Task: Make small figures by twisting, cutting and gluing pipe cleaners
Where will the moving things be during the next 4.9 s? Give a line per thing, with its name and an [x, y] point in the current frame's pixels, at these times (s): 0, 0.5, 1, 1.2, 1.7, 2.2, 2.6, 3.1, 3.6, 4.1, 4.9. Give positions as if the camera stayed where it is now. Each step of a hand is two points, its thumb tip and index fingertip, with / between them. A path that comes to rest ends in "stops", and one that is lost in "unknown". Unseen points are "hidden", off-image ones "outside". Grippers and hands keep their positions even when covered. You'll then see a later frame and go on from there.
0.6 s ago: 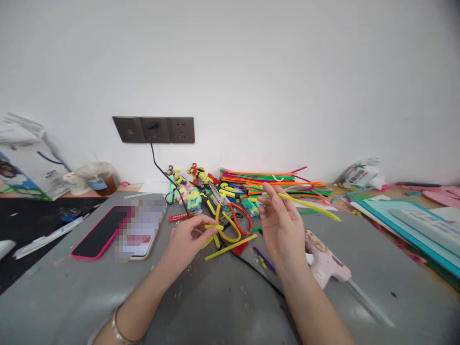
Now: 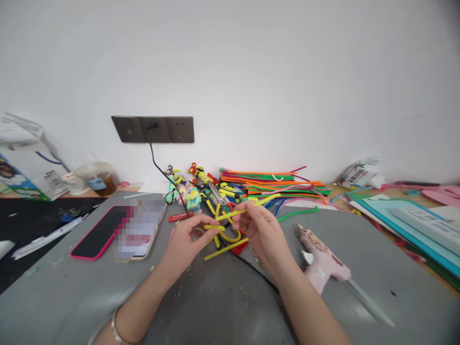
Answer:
short folded yellow pipe cleaner: [215, 228] [214, 228] [212, 227] [210, 228] [206, 227] [210, 234] [211, 228] [212, 220] [210, 220] [209, 221] [214, 228]
yellow pipe cleaner: [248, 208] [243, 220] [242, 222] [245, 221] [248, 224] [243, 224] [248, 213] [248, 232] [244, 220] [240, 214] [233, 210]
left hand: [219, 229]/[218, 228] [220, 229]/[219, 230] [218, 229]/[217, 221] [218, 230]/[219, 228] [217, 228]/[217, 229] [223, 235]/[220, 239] [217, 229]/[213, 213] [221, 226]/[211, 237] [220, 225]/[211, 236] [221, 225]/[211, 238] [222, 235]/[217, 246]
right hand: [247, 203]/[238, 212] [223, 222]/[230, 224] [220, 224]/[227, 229] [221, 224]/[226, 230] [221, 230]/[224, 230] [224, 238]/[227, 241] [228, 218]/[231, 226] [216, 233]/[222, 236] [220, 227]/[219, 230] [220, 225]/[220, 225] [220, 230]/[215, 228]

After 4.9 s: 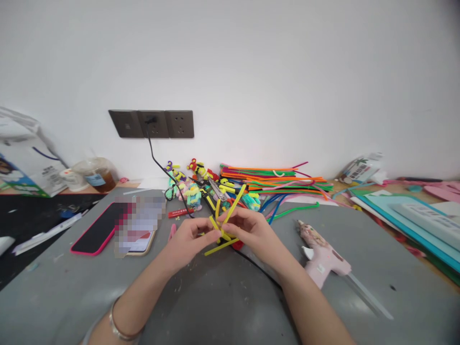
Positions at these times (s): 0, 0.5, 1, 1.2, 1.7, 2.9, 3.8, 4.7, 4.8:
short folded yellow pipe cleaner: [213, 223] [218, 231] [224, 242] [225, 246] [228, 260] [218, 225] [217, 223] [205, 222] [205, 223]
yellow pipe cleaner: [234, 206] [232, 212] [224, 226] [225, 231] [230, 240] [242, 217] [240, 218] [238, 237] [240, 235]
left hand: [222, 231]/[217, 242] [228, 241]/[220, 251] [234, 261]/[225, 266] [234, 264]/[230, 268] [237, 279]/[227, 283] [219, 228]/[221, 226] [218, 225]/[217, 222] [216, 223]/[213, 216] [218, 226]/[215, 215]
right hand: [220, 226]/[215, 224] [220, 236]/[221, 234] [224, 255]/[226, 248] [225, 259]/[227, 248] [227, 273]/[226, 258] [223, 226]/[230, 223] [226, 221]/[230, 221] [215, 232]/[225, 240] [218, 230]/[227, 238]

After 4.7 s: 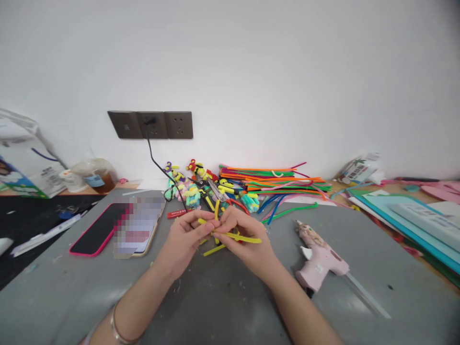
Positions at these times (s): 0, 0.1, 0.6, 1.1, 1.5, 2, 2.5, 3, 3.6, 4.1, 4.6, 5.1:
short folded yellow pipe cleaner: [203, 222] [203, 223] [207, 221] [205, 218] [206, 219] [206, 219] [210, 220] [217, 232] [222, 238] [213, 224] [218, 233] hidden
yellow pipe cleaner: [236, 237] [238, 235] [237, 235] [235, 236] [234, 237] [234, 237] [234, 222] [221, 220] [236, 240] [225, 221] [222, 228] [221, 230]
left hand: [215, 224]/[211, 217] [216, 226]/[213, 216] [216, 225]/[212, 228] [217, 223]/[216, 225] [216, 225]/[216, 228] [217, 224]/[217, 232] [220, 227]/[215, 239] [226, 238]/[222, 247] [230, 249]/[221, 259] [223, 230]/[216, 242] [227, 242]/[221, 254] [229, 246]/[219, 257]
right hand: [213, 232]/[223, 241] [216, 230]/[225, 239] [220, 229]/[223, 236] [219, 229]/[221, 237] [218, 230]/[222, 239] [215, 232]/[221, 239] [221, 227]/[219, 230] [219, 234]/[211, 233] [262, 193]/[249, 203] [223, 223]/[226, 224] [220, 232]/[222, 234] [218, 235]/[220, 235]

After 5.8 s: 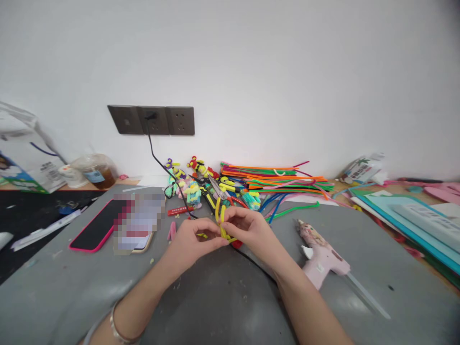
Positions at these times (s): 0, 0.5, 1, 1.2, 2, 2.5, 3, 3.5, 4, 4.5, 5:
yellow pipe cleaner: [223, 223] [223, 217] [223, 217] [223, 217] stops
left hand: [228, 241]/[224, 243] [222, 232]/[222, 242] [215, 228]/[220, 235] [215, 228]/[219, 234] [217, 228]/[220, 235] [215, 224]/[220, 232] [219, 228]/[218, 232] [219, 226]/[218, 227] [226, 226]/[223, 236] [224, 226]/[221, 234] [221, 218]/[220, 228]
right hand: [218, 226]/[222, 225] [219, 223]/[224, 222] [218, 222]/[225, 219] [218, 218]/[226, 218] [221, 215]/[233, 215] [225, 212]/[235, 213] [225, 213]/[233, 214] [231, 208]/[234, 211] [224, 218]/[224, 220] [222, 219]/[224, 218] [226, 214]/[231, 214]

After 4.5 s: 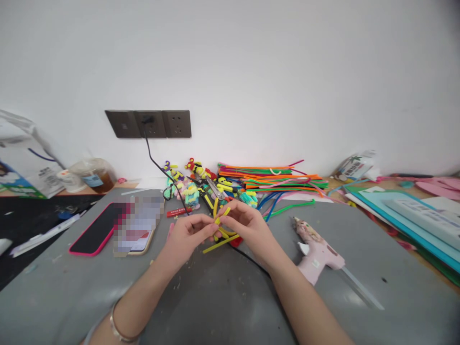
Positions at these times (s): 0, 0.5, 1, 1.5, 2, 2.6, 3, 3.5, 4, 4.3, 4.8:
yellow pipe cleaner: [222, 217] [223, 214] [219, 215] [213, 221] [214, 223] [211, 219] [212, 222] [214, 225] [217, 232] [219, 237] [220, 242]
left hand: [221, 225]/[219, 233] [218, 217]/[218, 227] [217, 219]/[220, 227] [215, 220]/[215, 231] [215, 220]/[213, 231] [214, 218]/[213, 227] [214, 221]/[212, 228] [218, 225]/[216, 237] [224, 237]/[220, 248] [225, 241]/[221, 254] [229, 249]/[222, 260]
right hand: [219, 218]/[221, 218] [223, 213]/[228, 213] [222, 217]/[230, 223] [219, 224]/[225, 235] [217, 226]/[224, 234] [219, 224]/[223, 233] [218, 227]/[222, 233] [224, 223]/[227, 222] [221, 230]/[222, 229] [220, 234]/[222, 234] [220, 242]/[221, 238]

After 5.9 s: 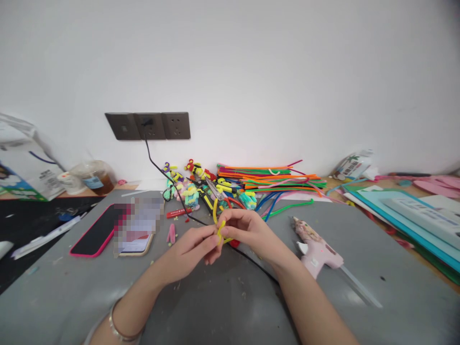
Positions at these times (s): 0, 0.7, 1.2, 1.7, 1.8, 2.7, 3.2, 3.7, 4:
yellow pipe cleaner: [221, 231] [218, 221] [211, 224] [203, 214] [203, 215] [207, 218] [205, 218] [201, 217] [200, 214]
yellow pipe cleaner: [227, 241] [227, 241] [227, 241] [221, 244] [221, 243] [226, 222] stops
left hand: [222, 234]/[214, 257] [215, 227]/[217, 246] [218, 226]/[213, 225] [206, 214]/[200, 215] [207, 215]/[201, 215] [212, 221]/[210, 218] [211, 221]/[211, 220] [210, 217]/[209, 221] [209, 215]/[208, 221]
right hand: [218, 231]/[220, 230] [214, 221]/[218, 226] [215, 218]/[218, 226] [211, 246]/[216, 246] [214, 246]/[217, 247] [222, 217]/[220, 224] [220, 219]/[219, 226] [219, 223]/[219, 226] [219, 223]/[222, 228]

